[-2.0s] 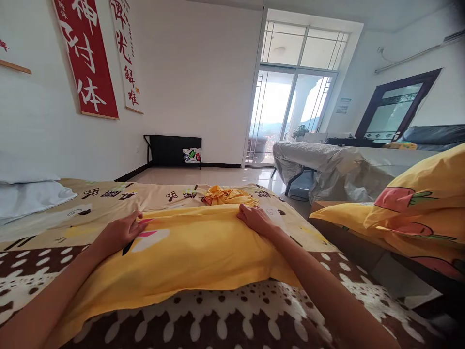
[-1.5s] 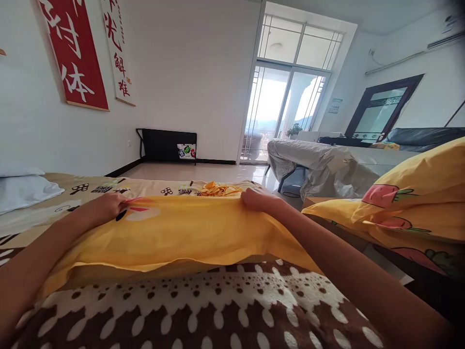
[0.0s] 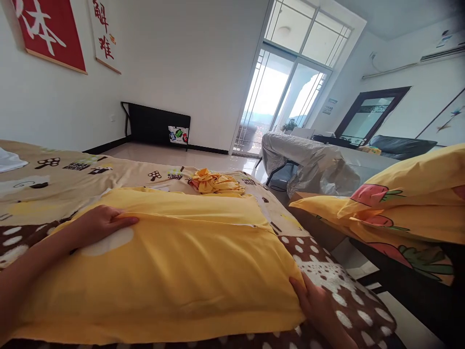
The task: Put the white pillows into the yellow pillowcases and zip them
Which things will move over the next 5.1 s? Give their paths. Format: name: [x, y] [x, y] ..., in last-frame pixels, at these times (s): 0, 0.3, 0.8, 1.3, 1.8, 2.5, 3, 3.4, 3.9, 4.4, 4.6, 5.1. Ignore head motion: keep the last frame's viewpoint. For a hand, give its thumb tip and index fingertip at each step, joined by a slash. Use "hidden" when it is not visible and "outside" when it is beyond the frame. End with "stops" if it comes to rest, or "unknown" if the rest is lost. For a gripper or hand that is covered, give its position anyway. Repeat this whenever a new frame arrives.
pillow in yellow pillowcase with cartoon print: [178, 257] [184, 254] [180, 250] [190, 210] [192, 228] [192, 225] [197, 220] [199, 220] [198, 222] [197, 222] [188, 222] [201, 220]
left hand: [140, 218]/[116, 227] [141, 219]/[116, 228] [142, 212]/[114, 223] [117, 170]/[102, 194] [161, 189]/[147, 200] [121, 200]/[121, 203] [115, 202]/[112, 203] [114, 197]/[105, 208] [115, 216]/[110, 218] [114, 207]/[113, 216] [125, 197]/[128, 203] [172, 207]/[173, 202]
right hand: [285, 276]/[284, 280] [300, 252]/[297, 248] [243, 217]/[243, 226] [268, 188]/[271, 197] [246, 199]/[247, 211] [161, 204]/[160, 196] [158, 214]/[148, 212] [147, 221]/[141, 221] [142, 226]/[140, 228] [148, 225]/[141, 223] [180, 214]/[173, 214] [255, 204]/[249, 201]

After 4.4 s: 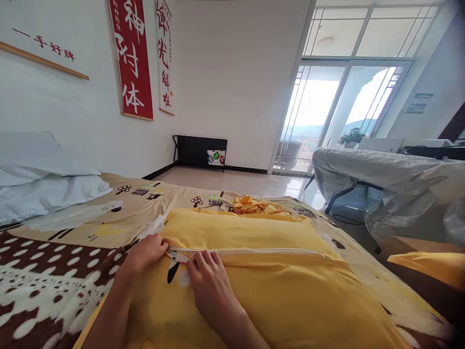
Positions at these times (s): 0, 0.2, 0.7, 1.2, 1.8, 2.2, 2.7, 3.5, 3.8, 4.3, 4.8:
pillow in yellow pillowcase with cartoon print: [248, 279] [238, 278] [253, 276] [263, 273] [225, 264] [232, 266] [219, 269] [218, 268] stops
left hand: [163, 244]/[161, 254] [173, 236]/[175, 241] [219, 253]/[219, 245] [207, 217]/[201, 227] [193, 226]/[187, 237] [296, 300]/[299, 312] [269, 283]/[278, 288] [268, 277]/[281, 269] [266, 268]/[276, 269] [274, 274]/[280, 285] [285, 292]/[292, 302]
right hand: [194, 275]/[187, 272] [229, 267]/[221, 267] [332, 261]/[320, 254] [330, 251]/[328, 254] [292, 264]/[293, 270] [300, 297]/[298, 308] [299, 283]/[293, 290] [297, 265]/[296, 273] [303, 265]/[300, 270] [306, 283]/[300, 286] [302, 290]/[297, 300]

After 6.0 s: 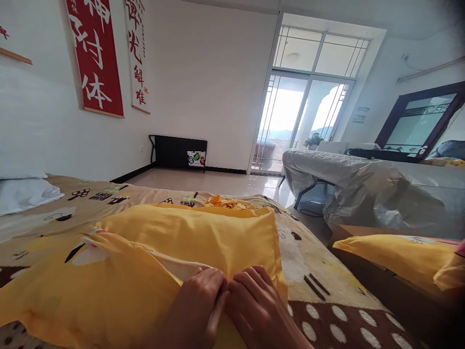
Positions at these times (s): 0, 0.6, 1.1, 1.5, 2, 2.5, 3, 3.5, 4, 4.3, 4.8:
pillow in yellow pillowcase with cartoon print: [156, 271] [158, 272] [158, 271] [159, 271] [161, 271] stops
left hand: [224, 291]/[223, 304] [225, 283]/[231, 295] [226, 280]/[232, 292] [228, 286]/[233, 300] [227, 281]/[231, 296] [231, 279]/[236, 282] [220, 274]/[220, 280] [226, 284]/[236, 283] [234, 273]/[235, 278] [234, 275]/[236, 282] [238, 275]/[241, 282]
right hand: [231, 296]/[232, 305] [239, 279]/[239, 292] [236, 283]/[244, 291] [243, 286]/[242, 297] [243, 283]/[248, 297] [243, 273]/[244, 286] [245, 270]/[242, 278] [243, 274]/[244, 285] [243, 274]/[244, 287] [243, 274]/[246, 288] [243, 278]/[240, 285]

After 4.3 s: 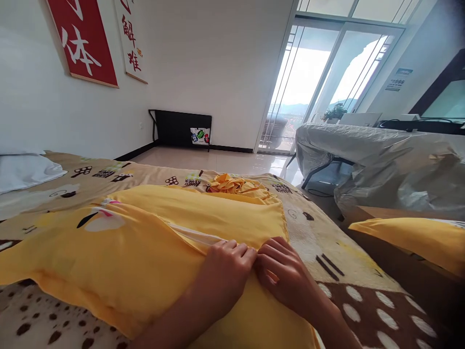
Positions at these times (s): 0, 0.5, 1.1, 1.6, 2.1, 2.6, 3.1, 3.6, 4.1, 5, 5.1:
pillow in yellow pillowcase with cartoon print: [169, 252] [168, 252] [167, 253] [167, 253] [169, 251] [167, 251] [165, 256] [195, 260] [196, 255] [187, 261] [188, 261]
left hand: [247, 259]/[249, 266] [251, 259]/[254, 266] [250, 261]/[254, 267] [245, 257]/[251, 260] [212, 237]/[216, 244] [191, 226]/[185, 233] [182, 222]/[179, 227] [217, 241]/[222, 242] [211, 234]/[220, 236] [115, 243]/[119, 253] [106, 246]/[116, 254]
right hand: [257, 259]/[261, 274] [258, 264]/[254, 270] [257, 259]/[256, 261] [257, 257]/[258, 263] [262, 254]/[262, 263] [247, 261]/[240, 241] [274, 243]/[265, 241] [285, 242]/[268, 240] [230, 232]/[226, 239] [249, 262]/[240, 272] [248, 260]/[240, 271]

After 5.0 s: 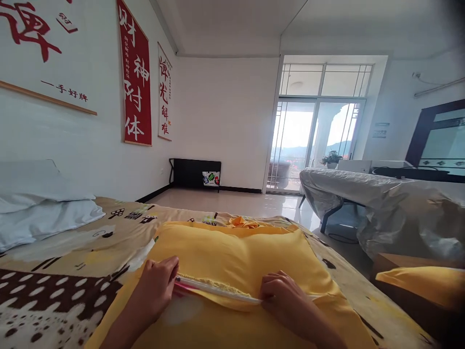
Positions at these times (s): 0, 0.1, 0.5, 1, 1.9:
left hand: [171, 272]/[174, 281] [165, 274]/[172, 281] [164, 267]/[172, 273] [159, 262]/[163, 268] [144, 261]/[149, 262]
right hand: [274, 298]/[268, 308] [273, 298]/[268, 308] [188, 274]/[182, 278] [178, 277]/[177, 288] [177, 291]/[166, 288]

